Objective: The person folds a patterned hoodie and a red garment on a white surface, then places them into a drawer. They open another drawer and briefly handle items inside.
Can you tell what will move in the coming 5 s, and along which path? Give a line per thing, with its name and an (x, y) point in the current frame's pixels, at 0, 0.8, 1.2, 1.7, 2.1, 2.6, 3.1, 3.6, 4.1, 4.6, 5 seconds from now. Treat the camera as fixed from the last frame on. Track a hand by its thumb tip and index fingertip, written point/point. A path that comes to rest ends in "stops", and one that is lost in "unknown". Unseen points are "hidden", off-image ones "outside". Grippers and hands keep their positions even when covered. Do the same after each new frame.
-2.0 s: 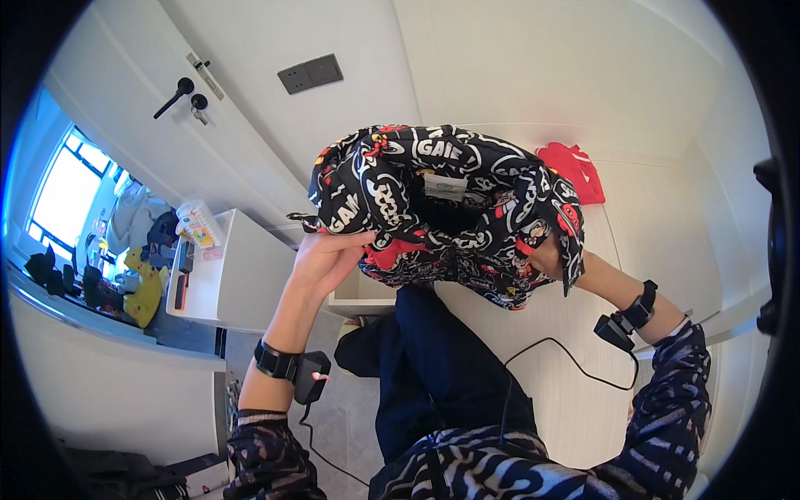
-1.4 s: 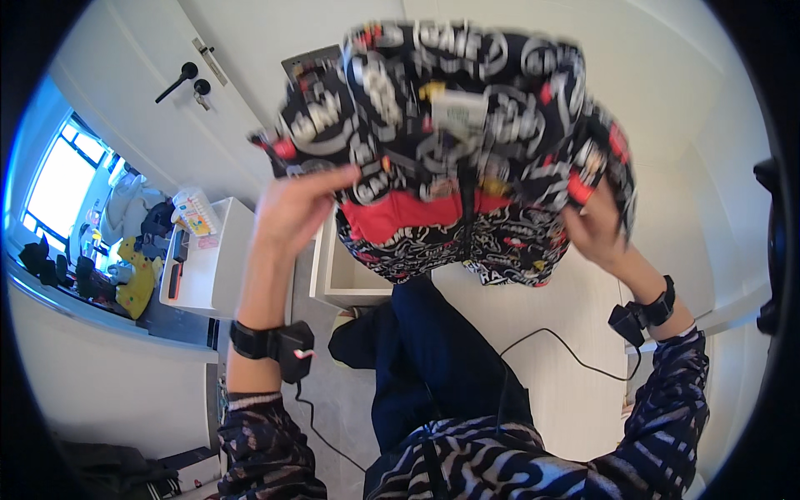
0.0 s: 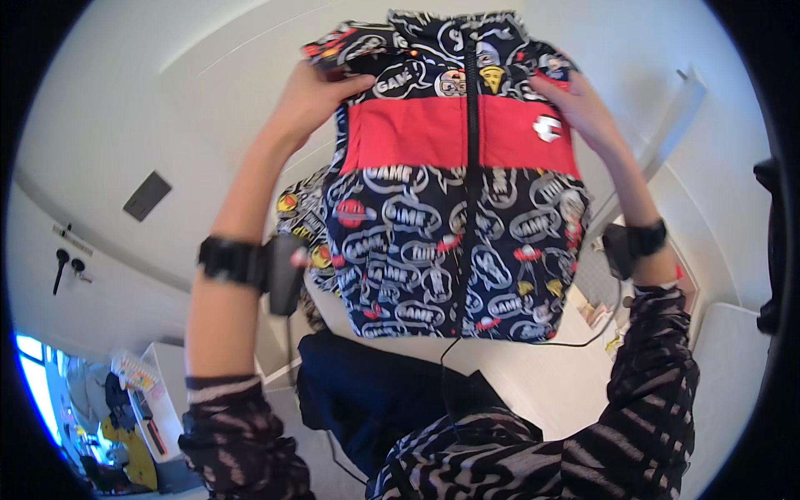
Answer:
black GAME-print vest with red stripe: (456, 181) (528, 171) (528, 168) (526, 167) (526, 167) (531, 153) (365, 250) (378, 233) (367, 223) (360, 220) (355, 221)
black cartoon-print detachable hood: hidden hidden hidden hidden hidden hidden (458, 209) (437, 211) (418, 179) (404, 186) (398, 186)
left hand: (371, 88)/(361, 76) (491, 231)/(484, 202) (489, 232)/(480, 194) (449, 221)/(443, 205) (451, 223)/(446, 217) (479, 182)/(482, 172) (238, 276)/(224, 260) (395, 241)/(385, 220) (404, 242)/(394, 224) (377, 226)/(373, 235) (383, 231)/(372, 236)
right hand: (540, 90)/(531, 90) (545, 221)/(560, 204) (549, 217)/(563, 198) (549, 216)/(562, 197) (549, 216)/(561, 198) (550, 211)/(561, 198) (546, 181)/(538, 190) (462, 227)/(474, 239) (449, 173)/(432, 184) (403, 246)/(408, 250) (397, 252)/(404, 251)

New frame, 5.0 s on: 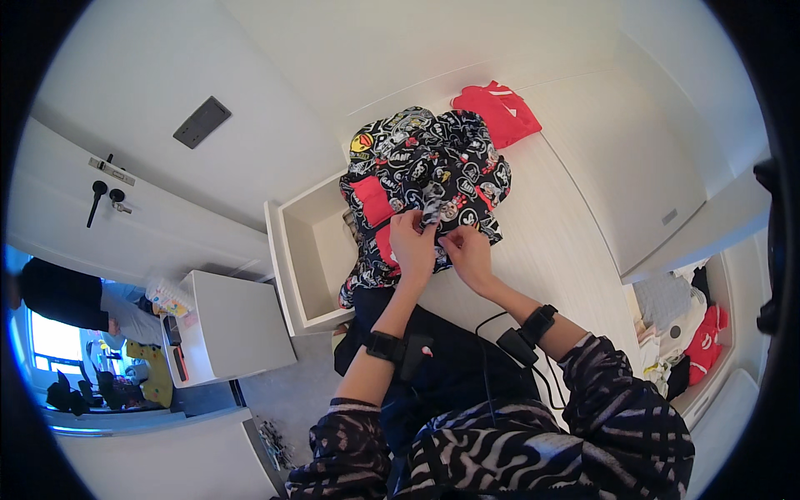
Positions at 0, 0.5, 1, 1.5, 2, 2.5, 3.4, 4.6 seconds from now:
black GAME-print vest with red stripe: (410, 200) (400, 204) (380, 249) (380, 244) (359, 248) (358, 258) (366, 266) (373, 251)
black cartoon-print detachable hood: (460, 175) (450, 187) (326, 152) (303, 233) (307, 294) (311, 310) (319, 321) (336, 319)
left hand: (435, 217)/(423, 218) (417, 227)/(417, 217) (279, 259)/(288, 249) (373, 254)/(365, 254) (373, 266)/(367, 269) (368, 272)/(361, 270) (345, 272)/(341, 274) (394, 275)/(391, 278)
right hand: (444, 239)/(451, 240) (457, 228)/(461, 216) (399, 209)/(404, 203) (387, 250)/(385, 245) (373, 263)/(369, 256) (373, 268)/(375, 256) (409, 288)/(411, 282) (425, 291)/(425, 285)

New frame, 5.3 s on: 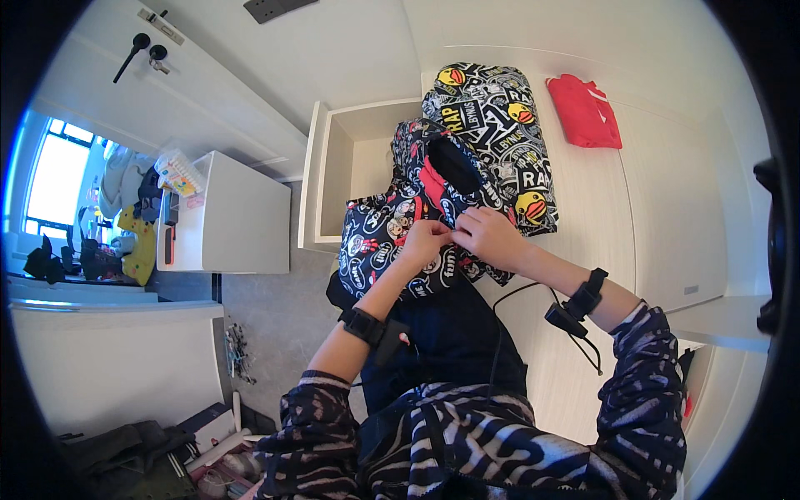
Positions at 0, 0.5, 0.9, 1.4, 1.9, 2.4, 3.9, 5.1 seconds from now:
black GAME-print vest with red stripe: (440, 187) (442, 187) (440, 188) (467, 150) (447, 168) (449, 168) (440, 171) (438, 175)
black cartoon-print detachable hood: (381, 247) (389, 249) (394, 251) (433, 264) (403, 251) (394, 253) stops
left hand: (451, 238)/(450, 237) (459, 233)/(458, 235) (469, 257)/(455, 248) (481, 200)/(482, 186) (441, 237)/(425, 218) (474, 238)/(461, 241) (456, 232)/(453, 230) (459, 242)/(459, 240)
right hand: (465, 242)/(466, 240) (478, 247)/(476, 241) (479, 244)/(466, 229) (505, 196)/(516, 191) (466, 237)/(456, 225) (479, 234)/(479, 228) (475, 227)/(467, 219) (473, 238)/(473, 231)

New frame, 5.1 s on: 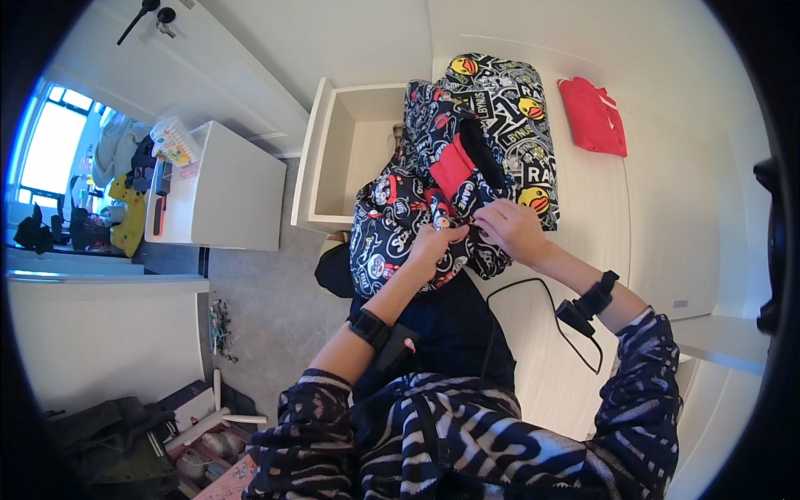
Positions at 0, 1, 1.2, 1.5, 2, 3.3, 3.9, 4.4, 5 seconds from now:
black GAME-print vest with red stripe: (448, 162) (447, 158) (447, 156) (452, 147) (572, 60) (468, 300) (457, 301) (453, 281) (468, 262)
black cartoon-print detachable hood: (394, 237) (394, 233) (397, 234) (421, 234) (574, 157) (628, 299) (592, 329) (574, 276) (552, 267)
left hand: (463, 232)/(463, 231) (459, 218)/(450, 214) (460, 221)/(447, 218) (467, 205)/(457, 203) outside (588, 200)/(578, 162) (559, 206)/(554, 193) (541, 179)/(534, 181) (525, 201)/(524, 177)
right hand: (479, 228)/(479, 221) (463, 235)/(466, 230) (463, 232)/(467, 230) (471, 209)/(478, 214) outside (618, 173)/(600, 147) (602, 211)/(577, 197) (556, 218)/(565, 173) (552, 226)/(557, 213)

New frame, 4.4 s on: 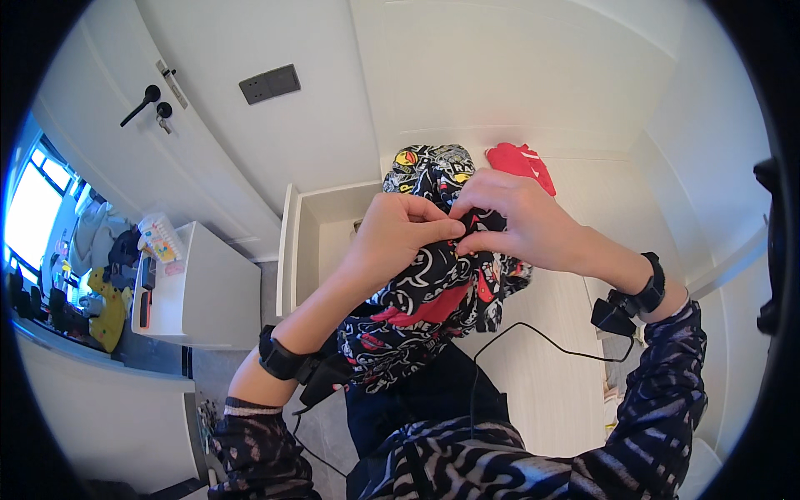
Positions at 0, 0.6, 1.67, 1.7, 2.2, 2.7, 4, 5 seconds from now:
black GAME-print vest with red stripe: (412, 306) (423, 298) (433, 278) (434, 277) (432, 261) (438, 247) (446, 210) (284, 151)
black cartoon-print detachable hood: (494, 281) (485, 287) (492, 253) (493, 252) (501, 242) (507, 227) (523, 201) (450, 88)
left hand: (453, 228)/(451, 231) (453, 248)/(450, 233) (461, 243)/(456, 241) (461, 242)/(456, 240) (464, 219)/(461, 214) (465, 216)/(463, 213) (446, 183)/(444, 187) (200, 112)/(204, 105)
right hand: (467, 248)/(466, 219) (476, 259)/(476, 249) (481, 255)/(476, 241) (481, 253)/(476, 240) (478, 214)/(475, 206) (484, 205)/(482, 201) (495, 176)/(494, 172) (446, 26)/(429, 29)

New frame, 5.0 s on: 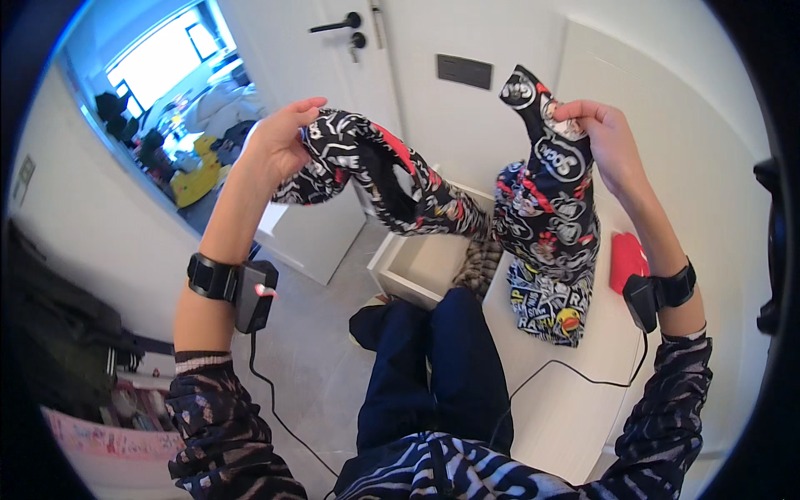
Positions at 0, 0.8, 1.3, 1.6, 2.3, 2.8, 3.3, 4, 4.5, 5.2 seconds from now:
black GAME-print vest with red stripe: (375, 172) (249, 289) (249, 291) (236, 281) (320, 321) (367, 356) (341, 306) hidden hidden hidden
black cartoon-print detachable hood: (548, 187) (281, 225) (276, 253) (282, 249) (363, 265) (368, 299) (320, 254) hidden hidden hidden
RAP duck-print garment: (548, 300) (548, 300) (548, 300) (548, 300) (548, 300) (548, 300) (548, 300) (548, 300) (548, 300) (675, 206)
left hand: (314, 107)/(321, 99) (218, 229)/(231, 217) (241, 226)/(252, 215) (233, 211)/(249, 197) (370, 340)/(331, 250) (380, 316)/(386, 302) (258, 285)/(269, 283) (278, 265)/(293, 263) (333, 246)/(356, 251) (399, 230)/(416, 234)
right hand: (573, 119)/(553, 116) (300, 143)/(290, 113) (262, 214)/(257, 157) (330, 283)/(308, 194) (368, 285)/(364, 283) (363, 303)/(371, 267) (303, 214)/(318, 208) (471, 73)/(470, 85) (664, 292)/(678, 271) (718, 175)/(711, 152)

